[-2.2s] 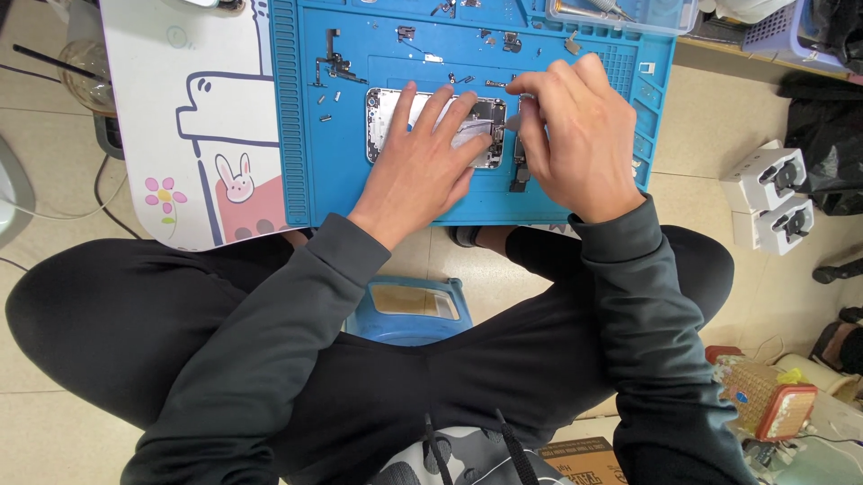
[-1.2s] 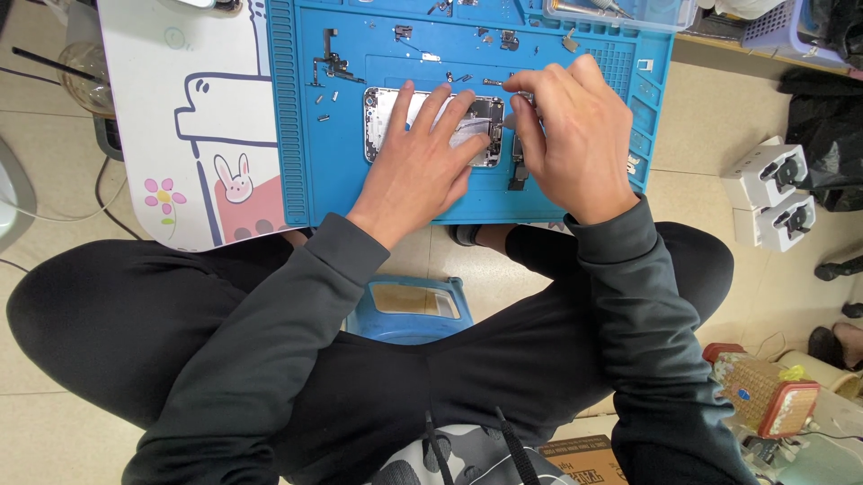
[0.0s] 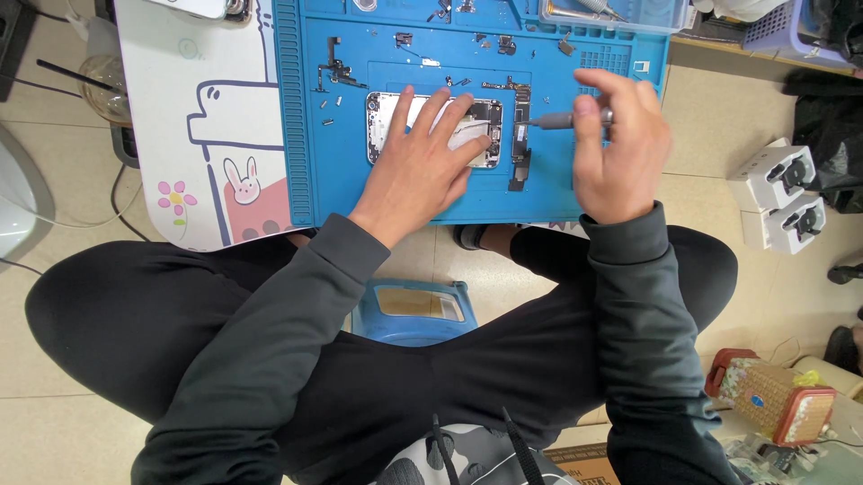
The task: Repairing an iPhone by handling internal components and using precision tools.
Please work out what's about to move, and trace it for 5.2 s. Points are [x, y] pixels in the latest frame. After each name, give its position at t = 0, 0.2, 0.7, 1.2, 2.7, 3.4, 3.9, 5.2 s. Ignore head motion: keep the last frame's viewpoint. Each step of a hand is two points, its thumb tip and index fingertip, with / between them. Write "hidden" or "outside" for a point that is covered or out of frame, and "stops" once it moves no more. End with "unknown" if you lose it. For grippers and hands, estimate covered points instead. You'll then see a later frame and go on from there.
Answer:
silver precision screwdriver: [564, 120] [613, 123] [606, 118] [679, 11] [637, 4] stops
curved metal tweezers: hidden [594, 155] [594, 155] [594, 155] [612, 144] [670, 160] [634, 129] [606, 135]
left hand: [462, 166]/[480, 138] [462, 166]/[482, 138] [464, 164]/[488, 131] [463, 162]/[497, 121] [415, 174]/[415, 176] [449, 195]/[449, 176] [441, 175]/[437, 174] [422, 177]/[416, 183]
right hand: [582, 99]/[580, 77] [639, 103]/[638, 76] [589, 110]/[599, 98] [677, 9]/outside [593, 147]/[607, 151] [631, 142]/[624, 133] [591, 128]/[592, 129] [565, 131]/[562, 152]

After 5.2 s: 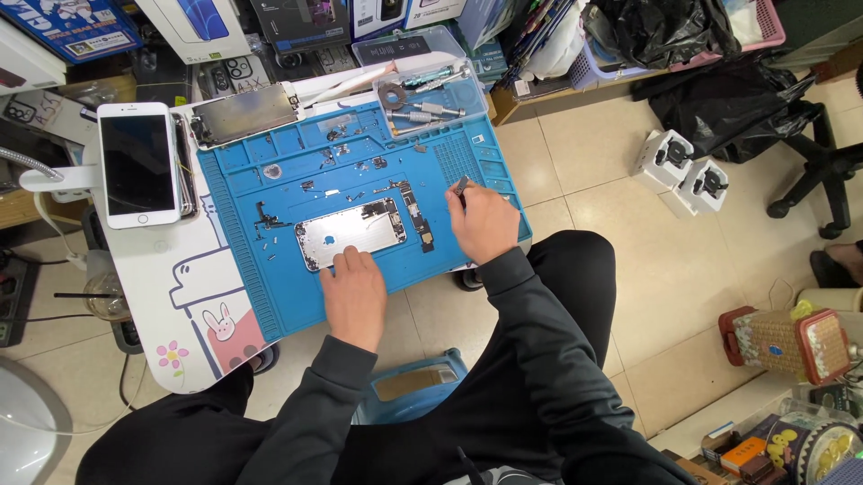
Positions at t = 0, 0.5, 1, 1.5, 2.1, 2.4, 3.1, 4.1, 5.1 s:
curved metal tweezers: [461, 186] [463, 184] [456, 192] [460, 202] [470, 203] [457, 208] [451, 214] [452, 211] [464, 230]
left hand: [364, 263]/[362, 269] [361, 249]/[372, 272] [394, 253]/[395, 259] [394, 247]/[399, 243] [399, 237]/[409, 238] [401, 244]/[411, 242] [402, 254]/[409, 249] [404, 249]/[411, 244] [403, 238]/[401, 228]
right hand: [451, 191]/[460, 205] [457, 190]/[461, 196] [451, 202]/[453, 200] [435, 207]/[422, 207] [443, 223]/[447, 214] [439, 229]/[458, 210] [441, 231]/[458, 212] [439, 229]/[458, 210] [432, 240]/[437, 233]

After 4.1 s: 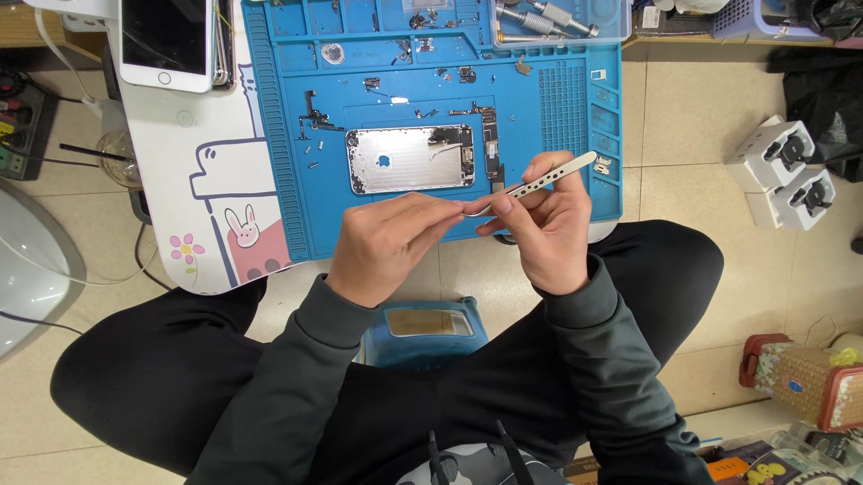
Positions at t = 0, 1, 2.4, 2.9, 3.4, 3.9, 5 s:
curved metal tweezers: [534, 185] [545, 220] [532, 256] [543, 243] [550, 171] [513, 174] [509, 175]
left hand: [453, 214]/[465, 212] [455, 201]/[456, 186] [461, 224]/[467, 210] [472, 209]/[478, 200] [466, 206]/[453, 179] [474, 204]/[452, 162] [469, 196]/[462, 165]
right hand: [502, 197]/[532, 178] [492, 213]/[501, 206] [484, 229]/[482, 235] [499, 221]/[499, 225] [515, 162]/[515, 156] [488, 161]/[483, 159] [484, 167]/[479, 164]

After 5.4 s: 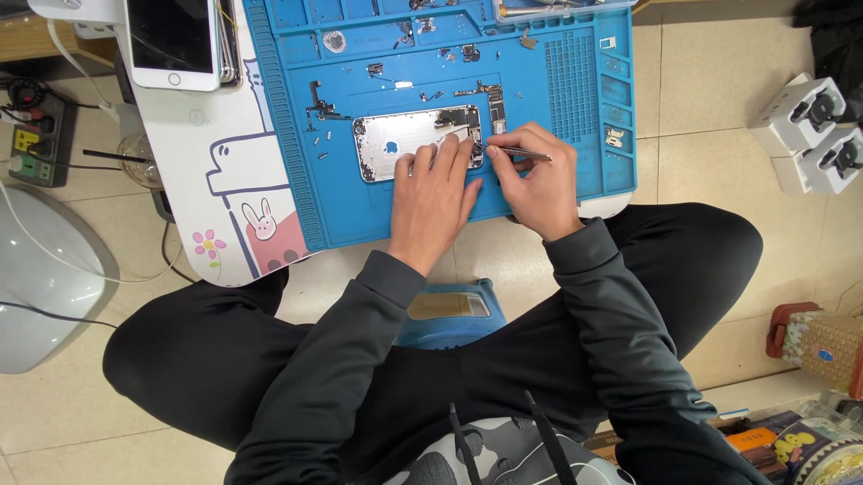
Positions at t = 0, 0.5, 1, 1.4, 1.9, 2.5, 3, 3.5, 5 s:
curved metal tweezers: [518, 152] [514, 154] [555, 142] [562, 134] [524, 156] [511, 169] [514, 174] [513, 175] [531, 149]
right hand: [492, 146]/[487, 142] [489, 148]/[484, 144] [524, 129]/[523, 129] [532, 125]/[535, 114] [500, 148]/[497, 144] [496, 158]/[486, 155] [497, 161]/[487, 158] [494, 162]/[486, 159] [502, 149]/[500, 143]

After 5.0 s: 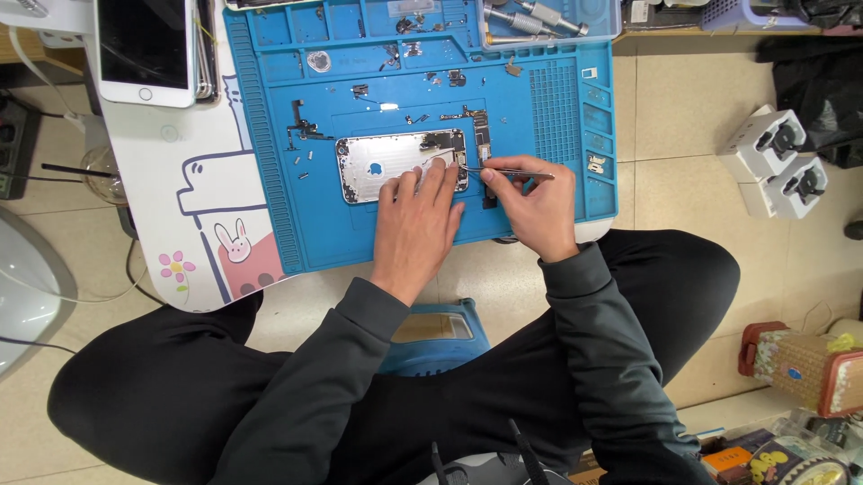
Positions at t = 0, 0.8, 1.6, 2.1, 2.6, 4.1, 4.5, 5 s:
silver precision screwdriver: hidden [560, 27] [560, 27] [560, 27] hidden [555, 120] [499, 150] [483, 152]
curved metal tweezers: [514, 174] [509, 175] [571, 162] [557, 148] [533, 133] stops
right hand: [486, 173]/[483, 167] [485, 174]/[483, 166] [554, 146]/[554, 132] [551, 164]/[545, 134] [579, 72]/[573, 65] [539, 131]/[551, 118] [489, 148]/[496, 140] [471, 153]/[482, 146]

